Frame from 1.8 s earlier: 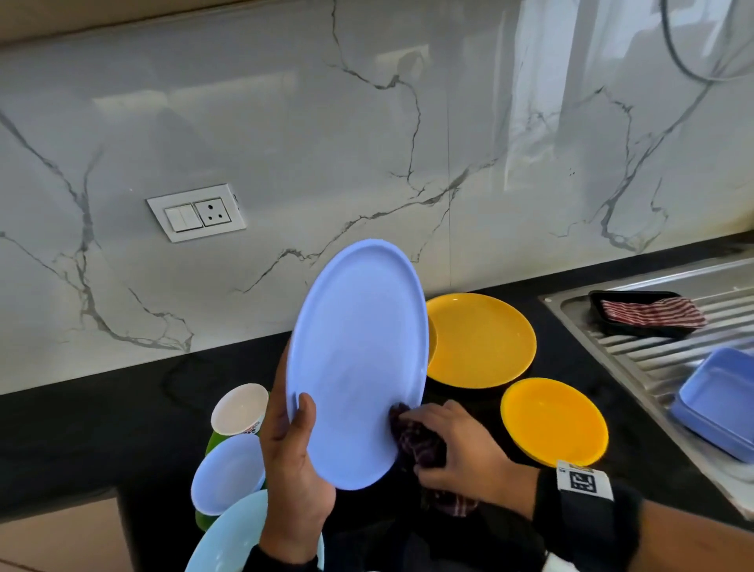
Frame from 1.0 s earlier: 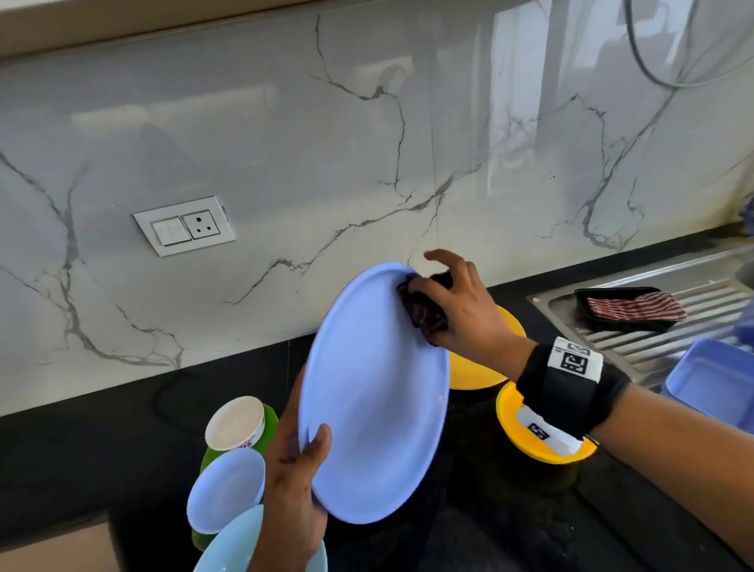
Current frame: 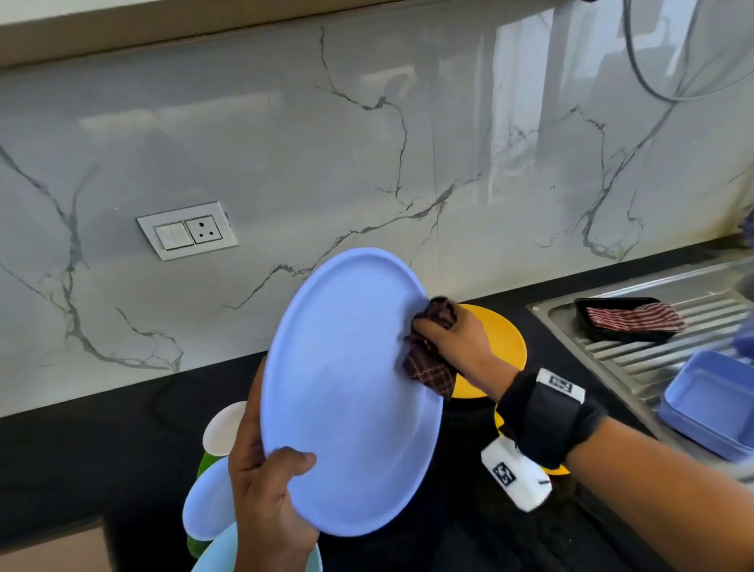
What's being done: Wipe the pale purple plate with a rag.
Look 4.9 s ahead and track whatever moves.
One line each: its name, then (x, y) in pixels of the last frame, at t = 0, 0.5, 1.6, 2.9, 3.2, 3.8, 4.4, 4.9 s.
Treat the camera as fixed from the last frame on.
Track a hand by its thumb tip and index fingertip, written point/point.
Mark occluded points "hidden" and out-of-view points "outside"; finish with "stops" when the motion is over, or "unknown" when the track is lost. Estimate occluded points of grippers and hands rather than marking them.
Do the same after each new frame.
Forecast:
pale purple plate: (351, 392) (350, 376) (337, 409) (329, 382) (325, 393) (334, 388) (338, 399) (329, 384)
dark maroon checked rag: (430, 351) (429, 409) (423, 406) (348, 449) (401, 368) (344, 450) (317, 338) (387, 377)
left hand: (311, 461)/(287, 365) (324, 440)/(270, 370) (291, 432)/(281, 377) (240, 411)/(269, 384) (254, 410)/(263, 378) (242, 410)/(266, 396) (271, 398)/(282, 377) (269, 413)/(275, 382)
right hand: (413, 325)/(423, 320) (414, 379)/(419, 382) (407, 377)/(414, 372) (352, 495)/(315, 480) (404, 386)/(387, 384) (353, 515)/(326, 486) (306, 374)/(298, 337) (395, 402)/(373, 382)

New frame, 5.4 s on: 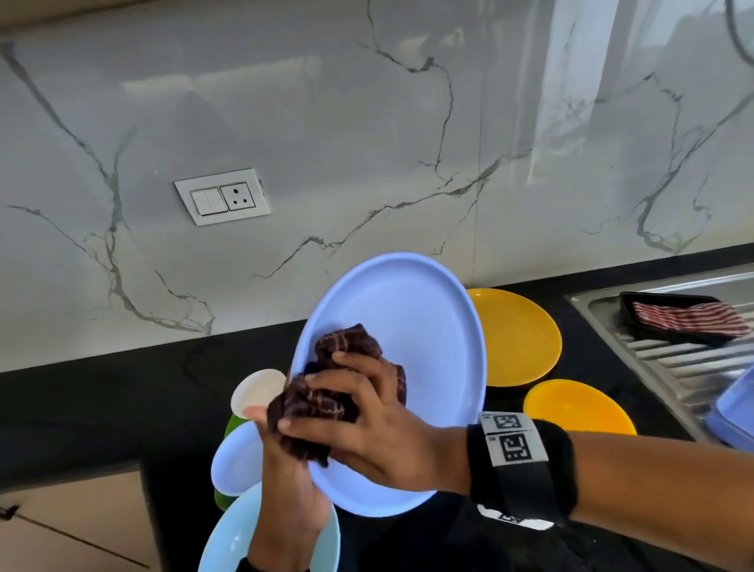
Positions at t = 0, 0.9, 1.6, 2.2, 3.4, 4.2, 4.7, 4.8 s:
pale purple plate: (401, 372) (346, 346) (364, 355) (372, 383) (527, 405) (545, 400) (542, 324) (551, 393)
dark maroon checked rag: (330, 395) (416, 355) (323, 430) (403, 295) (588, 251) (551, 295) (520, 410) (561, 331)
left hand: (289, 387)/(326, 392) (314, 391)/(288, 327) (268, 356)/(273, 333) (313, 377)/(303, 337) (466, 389)/(471, 409) (495, 408)/(442, 374) (515, 372)/(477, 421) (542, 386)/(473, 465)
right hand: (320, 428)/(286, 409) (406, 369)/(414, 323) (324, 455)/(295, 413) (395, 309)/(387, 275) (558, 284)/(553, 235) (544, 276)/(509, 236) (510, 450)/(475, 417) (546, 298)/(525, 263)

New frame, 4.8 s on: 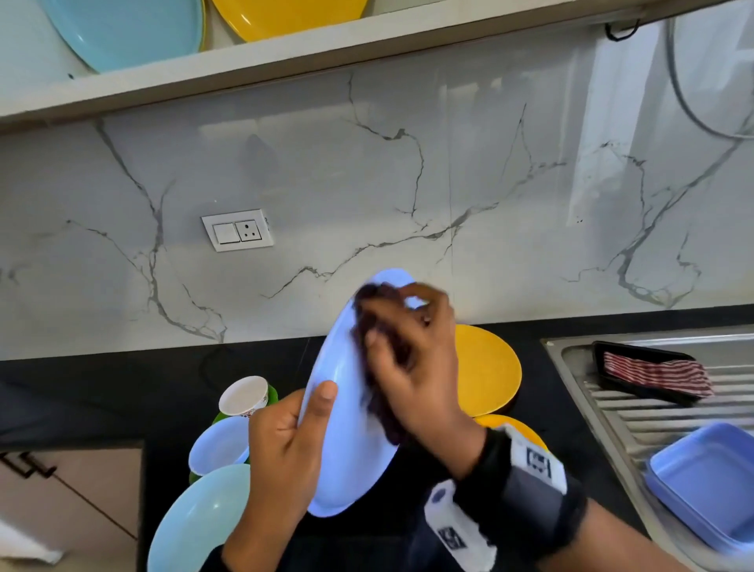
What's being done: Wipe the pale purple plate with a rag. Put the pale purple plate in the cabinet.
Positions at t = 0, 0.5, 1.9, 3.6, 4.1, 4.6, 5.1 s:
pale purple plate: (353, 395) (410, 333) (383, 411) hidden (323, 317) (203, 129) outside
dark maroon checked rag: (383, 354) (404, 439) (447, 425) hidden hidden hidden hidden
left hand: (326, 384)/(294, 439) (404, 403)/(377, 451) (396, 464)/(379, 481) unknown
right hand: (375, 328)/(361, 303) (396, 372)/(379, 392) (425, 356)/(409, 375) unknown

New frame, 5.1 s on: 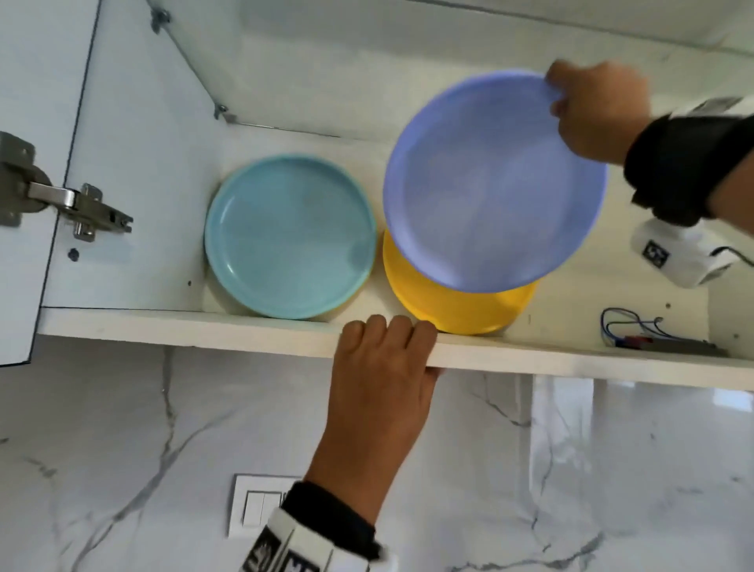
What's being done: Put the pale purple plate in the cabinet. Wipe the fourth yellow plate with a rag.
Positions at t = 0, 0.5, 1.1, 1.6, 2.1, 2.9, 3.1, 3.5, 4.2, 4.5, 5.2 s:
pale purple plate: (495, 183) (456, 253) (445, 258) (466, 263) hidden hidden hidden hidden hidden hidden hidden
left hand: (429, 374)/(415, 349) (428, 375)/(419, 356) (427, 372)/(417, 353) (420, 367)/(402, 335) outside/(473, 548) outside outside outside unknown
right hand: (572, 97)/(568, 85) (509, 178)/(500, 155) (471, 226)/(472, 199) unknown

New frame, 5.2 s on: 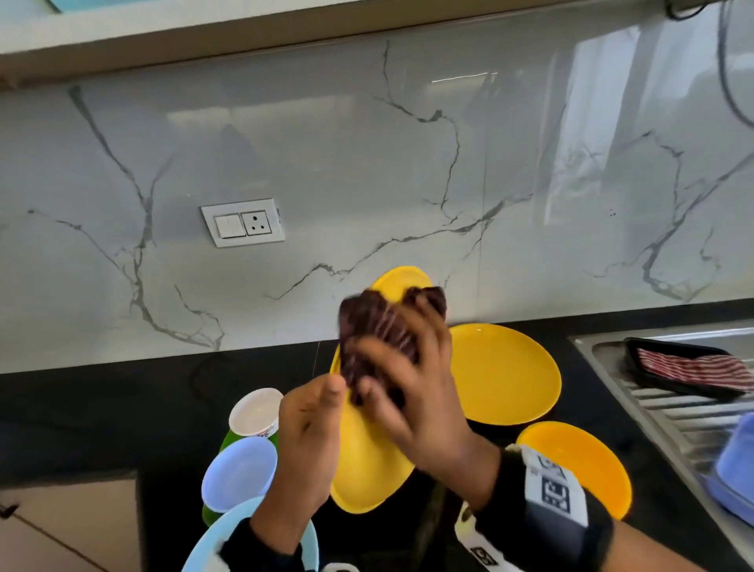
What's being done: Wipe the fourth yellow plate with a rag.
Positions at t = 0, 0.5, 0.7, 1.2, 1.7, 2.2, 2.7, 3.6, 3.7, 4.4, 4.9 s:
dark maroon checked rag: (379, 334) (429, 405) (405, 437) (400, 339) (377, 353) (392, 460) (353, 385) (450, 391) (449, 370) (345, 468) (431, 356)
yellow plate: (375, 413) (383, 378) (374, 362) (375, 400) (365, 396) (363, 355) (379, 348) (367, 385) (365, 376) (370, 374) (370, 380)
left hand: (335, 383)/(362, 413) (351, 376)/(331, 420) (338, 363)/(318, 412) (298, 371)/(321, 368) (302, 367)/(333, 357) (281, 343)/(311, 334) (300, 362)/(351, 358) (305, 389)/(332, 382) (306, 396)/(337, 373) (292, 372)/(330, 366) (316, 383)/(339, 358)
right hand: (362, 380)/(354, 344) (425, 359)/(429, 356) (390, 389)/(402, 390) (413, 337)/(409, 316) (355, 383)/(370, 319) (380, 495)/(359, 497) (337, 423)/(315, 400) (439, 356)/(449, 340) (440, 338)/(454, 319) (341, 527)/(315, 488) (412, 372)/(432, 322)

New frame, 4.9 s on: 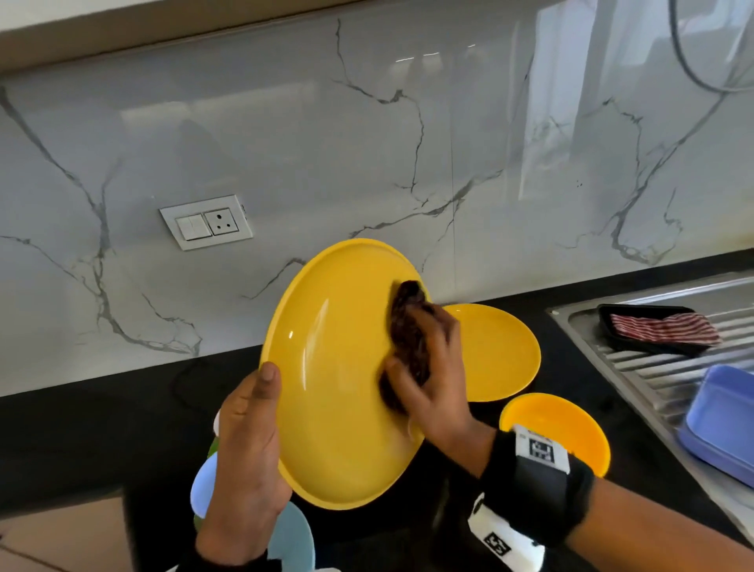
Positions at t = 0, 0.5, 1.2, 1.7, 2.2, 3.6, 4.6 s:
dark maroon checked rag: (405, 344) (375, 298) (375, 443) (413, 388) (391, 475) (502, 365) (405, 464)
yellow plate: (346, 374) (352, 396) (394, 316) (371, 362) (385, 342) (350, 402) (349, 398)
left hand: (281, 387)/(310, 357) (301, 409)/(307, 408) (387, 378)/(395, 391) (370, 412)/(351, 436) (402, 416)/(401, 424) (239, 412)/(275, 396) (257, 416)/(287, 393)
right hand: (389, 362)/(406, 309) (364, 316)/(362, 255) (377, 366)/(354, 383) (421, 320)/(382, 332) (388, 377)/(356, 420) (467, 372)/(516, 333) (436, 495)/(382, 492)

